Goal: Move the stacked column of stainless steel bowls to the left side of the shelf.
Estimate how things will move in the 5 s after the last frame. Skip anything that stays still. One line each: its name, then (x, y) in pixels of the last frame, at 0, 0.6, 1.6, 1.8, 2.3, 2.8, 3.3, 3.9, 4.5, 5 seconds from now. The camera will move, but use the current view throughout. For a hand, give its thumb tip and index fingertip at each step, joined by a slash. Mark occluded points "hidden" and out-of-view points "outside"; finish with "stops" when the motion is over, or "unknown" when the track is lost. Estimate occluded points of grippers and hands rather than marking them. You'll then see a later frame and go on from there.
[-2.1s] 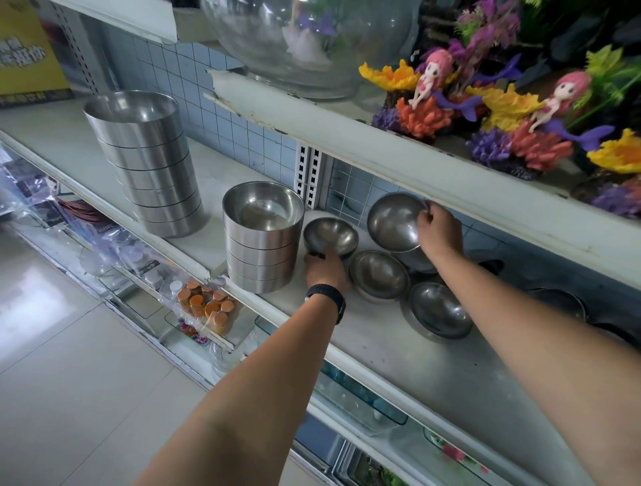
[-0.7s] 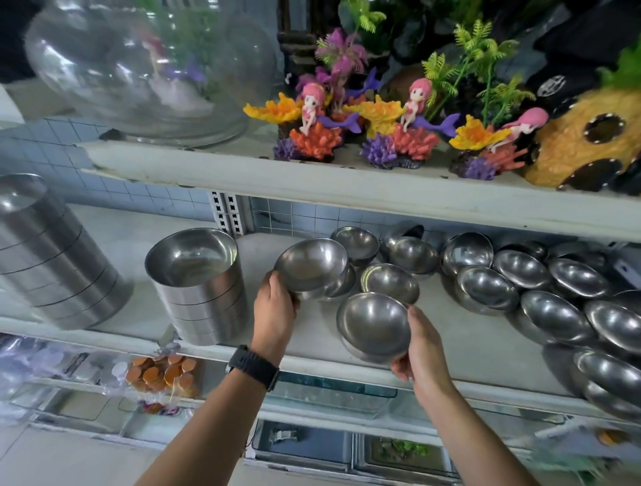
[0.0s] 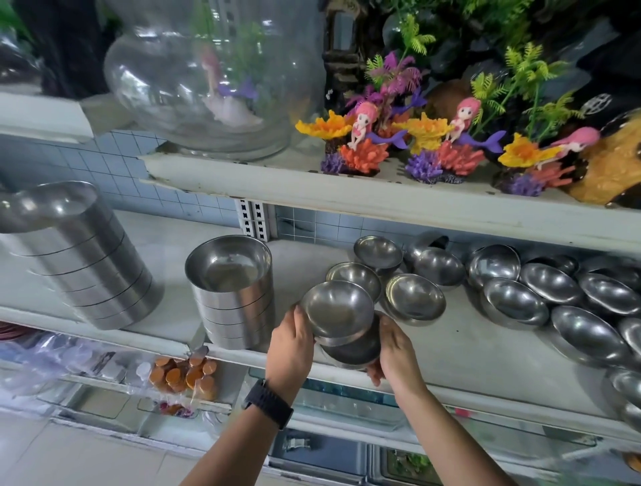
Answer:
small stainless steel bowl: (338, 312) (344, 324) (371, 330) (373, 331) (374, 332) (382, 338) stops
small stainless steel bowl: (354, 349) (347, 361) (365, 365) stops
small stainless steel bowl: (355, 279) (355, 279) (355, 279) (355, 279) (355, 279) (355, 279) (355, 279) (355, 279) (355, 278) (362, 262)
small stainless steel bowl: (415, 298) (415, 298) (415, 298) (415, 298) (415, 298) (415, 298) (415, 298) (415, 298) (414, 296) (437, 273)
left hand: (297, 306)/(313, 314) (306, 312)/(305, 316) (327, 322)/(339, 338) (330, 320)/(349, 323) (331, 312)/(337, 318) (368, 259)/(355, 268) (363, 255)/(339, 268) (333, 271)/(324, 279) (326, 278)/(324, 281) (337, 255)/(339, 267)
right hand: (385, 318)/(367, 314) (376, 319)/(361, 316) (404, 333)/(384, 334) (409, 337)/(388, 337) (411, 334)/(399, 342) (425, 268)/(445, 273) (437, 268)/(453, 260) (436, 291)/(446, 288) (439, 293)/(433, 278) (465, 272)/(459, 262)

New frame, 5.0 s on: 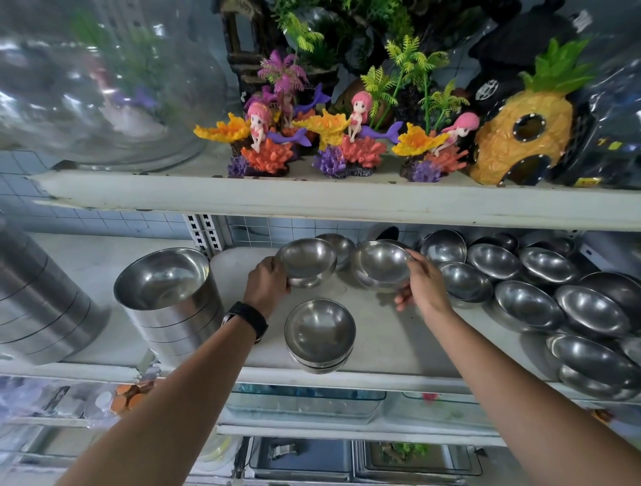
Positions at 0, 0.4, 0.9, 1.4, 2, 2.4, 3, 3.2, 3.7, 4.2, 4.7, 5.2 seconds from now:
small stainless steel bowl: (306, 262) (315, 279) (322, 308) (321, 324) (319, 350) hidden hidden hidden hidden hidden hidden hidden
small stainless steel bowl: (382, 265) (387, 266) (383, 269) (357, 280) (320, 315) (321, 316) (321, 316) (326, 316) stops
left hand: (283, 257)/(289, 269) (283, 268)/(292, 278) (283, 296)/(289, 313) (288, 305)/(287, 307) (281, 302)/(298, 316) (285, 300)/(289, 331) (281, 306)/(291, 329) (289, 303)/(297, 326) (291, 303)/(301, 322) (285, 306)/(298, 318) (287, 314)/(299, 321) (291, 299)/(289, 303)
right hand: (409, 260)/(405, 251) (418, 262)/(414, 251) (415, 267)/(410, 254) (392, 269)/(380, 258) (357, 298)/(344, 284) (353, 303)/(346, 292) (346, 302)/(338, 300) (351, 299)/(343, 306) (353, 298)/(345, 311) (361, 304)/(348, 305) (364, 308)/(347, 316) (357, 305)/(347, 306)

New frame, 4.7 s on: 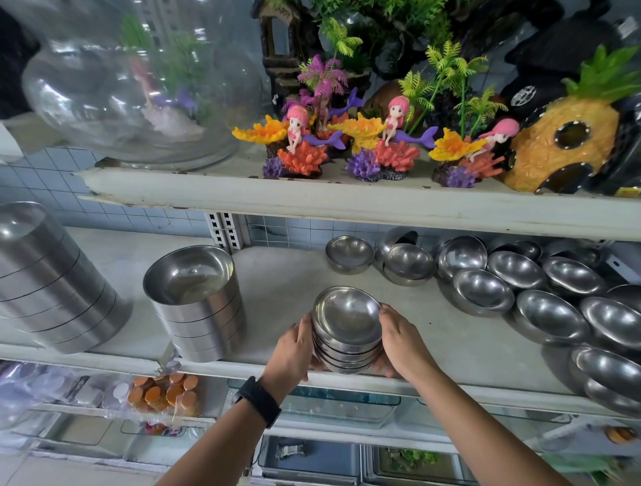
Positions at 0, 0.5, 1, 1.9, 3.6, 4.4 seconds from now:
small stainless steel bowl: (609, 372) (609, 372) (609, 372) (609, 372) (609, 372) (590, 376)
left hand: (307, 314)/(318, 322) (313, 299)/(308, 303) (315, 300)/(312, 298) (418, 263)/(393, 275) (601, 364)/(578, 363) (567, 429)/(560, 387)
right hand: (384, 311)/(366, 319) (377, 309)/(367, 309) (375, 309)/(365, 308) (482, 286)/(494, 294) outside outside

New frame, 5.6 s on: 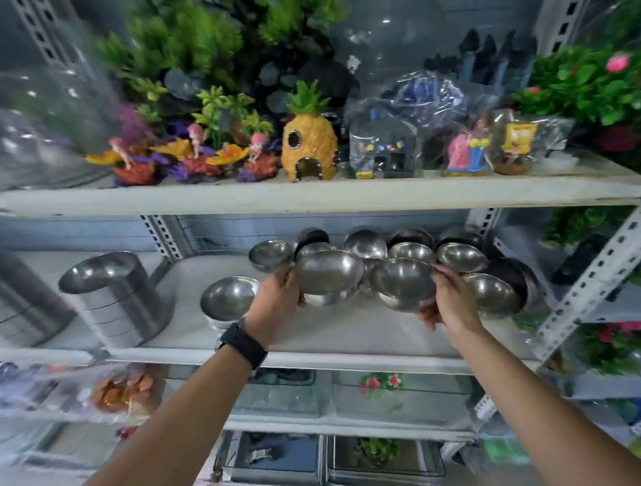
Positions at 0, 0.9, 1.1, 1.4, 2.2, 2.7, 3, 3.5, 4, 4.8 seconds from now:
small stainless steel bowl: (329, 275) (228, 280) (226, 283) (232, 291) (230, 309) hidden hidden hidden hidden hidden
small stainless steel bowl: (405, 283) (298, 260) (286, 259) (263, 262) (229, 282) stops
left hand: (292, 270)/(304, 281) (188, 271)/(202, 286) (191, 276)/(205, 283) (197, 279)/(205, 290) (196, 275)/(198, 302) (191, 278)/(201, 301) (181, 271)/(203, 289) (179, 270)/(196, 289) (240, 237)/(234, 255) (369, 297)/(353, 310)
right hand: (437, 276)/(428, 266) (329, 252)/(322, 244) (315, 248)/(309, 240) (292, 247)/(285, 240) (259, 265)/(251, 262) (255, 268)/(253, 264) (256, 264)/(255, 265) (259, 265)/(261, 278) (298, 250)/(315, 261) (419, 301)/(435, 310)

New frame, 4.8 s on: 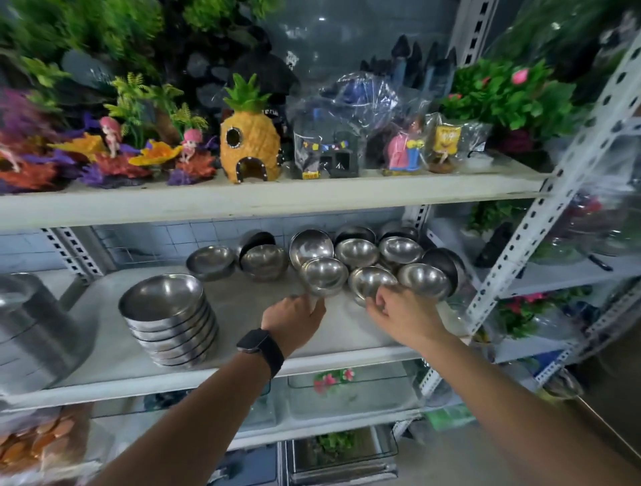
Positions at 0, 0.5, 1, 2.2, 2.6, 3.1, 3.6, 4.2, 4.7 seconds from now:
small stainless steel bowl: (324, 276) (324, 276) (324, 276) (298, 298) (282, 315) (275, 323) (278, 331) (279, 337) (278, 337)
small stainless steel bowl: (372, 284) (372, 284) (372, 284) (374, 294) (344, 289) (295, 287) (274, 305) (276, 313) (275, 312)
left hand: (321, 297)/(306, 311) (318, 292)/(301, 308) (319, 288)/(305, 304) (277, 293)/(283, 293) (259, 315)/(262, 304) (250, 314)/(253, 308) (245, 315)/(257, 308) stops
right hand: (369, 296)/(384, 303) (383, 292)/(397, 301) (410, 284)/(428, 306) (397, 295)/(392, 306) (366, 287)/(359, 286) (318, 280)/(312, 280) (298, 291)/(295, 304) (301, 297)/(300, 308) (301, 297)/(302, 312)

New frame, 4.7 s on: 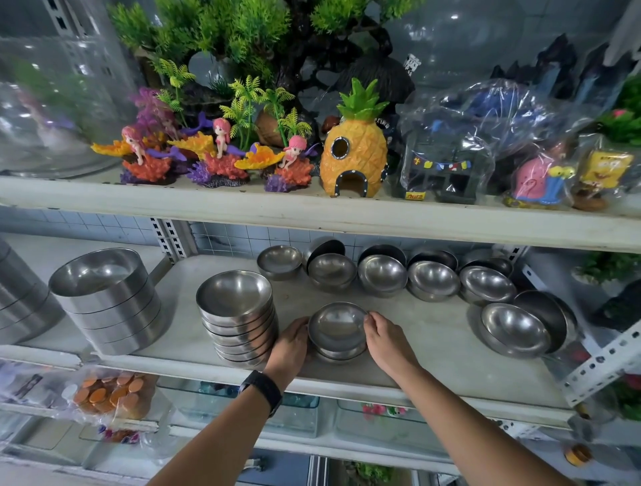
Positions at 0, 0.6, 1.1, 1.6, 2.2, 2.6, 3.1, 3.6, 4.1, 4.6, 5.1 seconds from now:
small stainless steel bowl: (332, 272) (332, 272) (332, 272) (332, 272) (332, 272) (331, 272) (330, 282) (332, 275) (337, 291) (339, 317) (340, 336)
small stainless steel bowl: (383, 274) (383, 274) (383, 274) (383, 274) (383, 274) (382, 275) (383, 285) (394, 279) (402, 277) (368, 288) (340, 308)
left hand: (304, 327)/(317, 320) (300, 324)/(313, 318) (311, 300)/(317, 310) (319, 284)/(307, 288) (315, 280)/(310, 281) (316, 286)/(312, 289) (314, 273)/(314, 285) (305, 270)/(314, 282) (305, 280)/(315, 295) (304, 301)/(311, 310) (302, 305)/(315, 314)
right hand: (368, 318)/(368, 336) (367, 317)/(366, 333) (387, 293)/(390, 317) (401, 276)/(422, 297) (389, 282)/(403, 301) (391, 289)/(391, 304) (404, 289)/(402, 287) (422, 277)/(408, 298) (439, 277)/(422, 304) (404, 280)/(391, 283) (372, 296)/(367, 294)

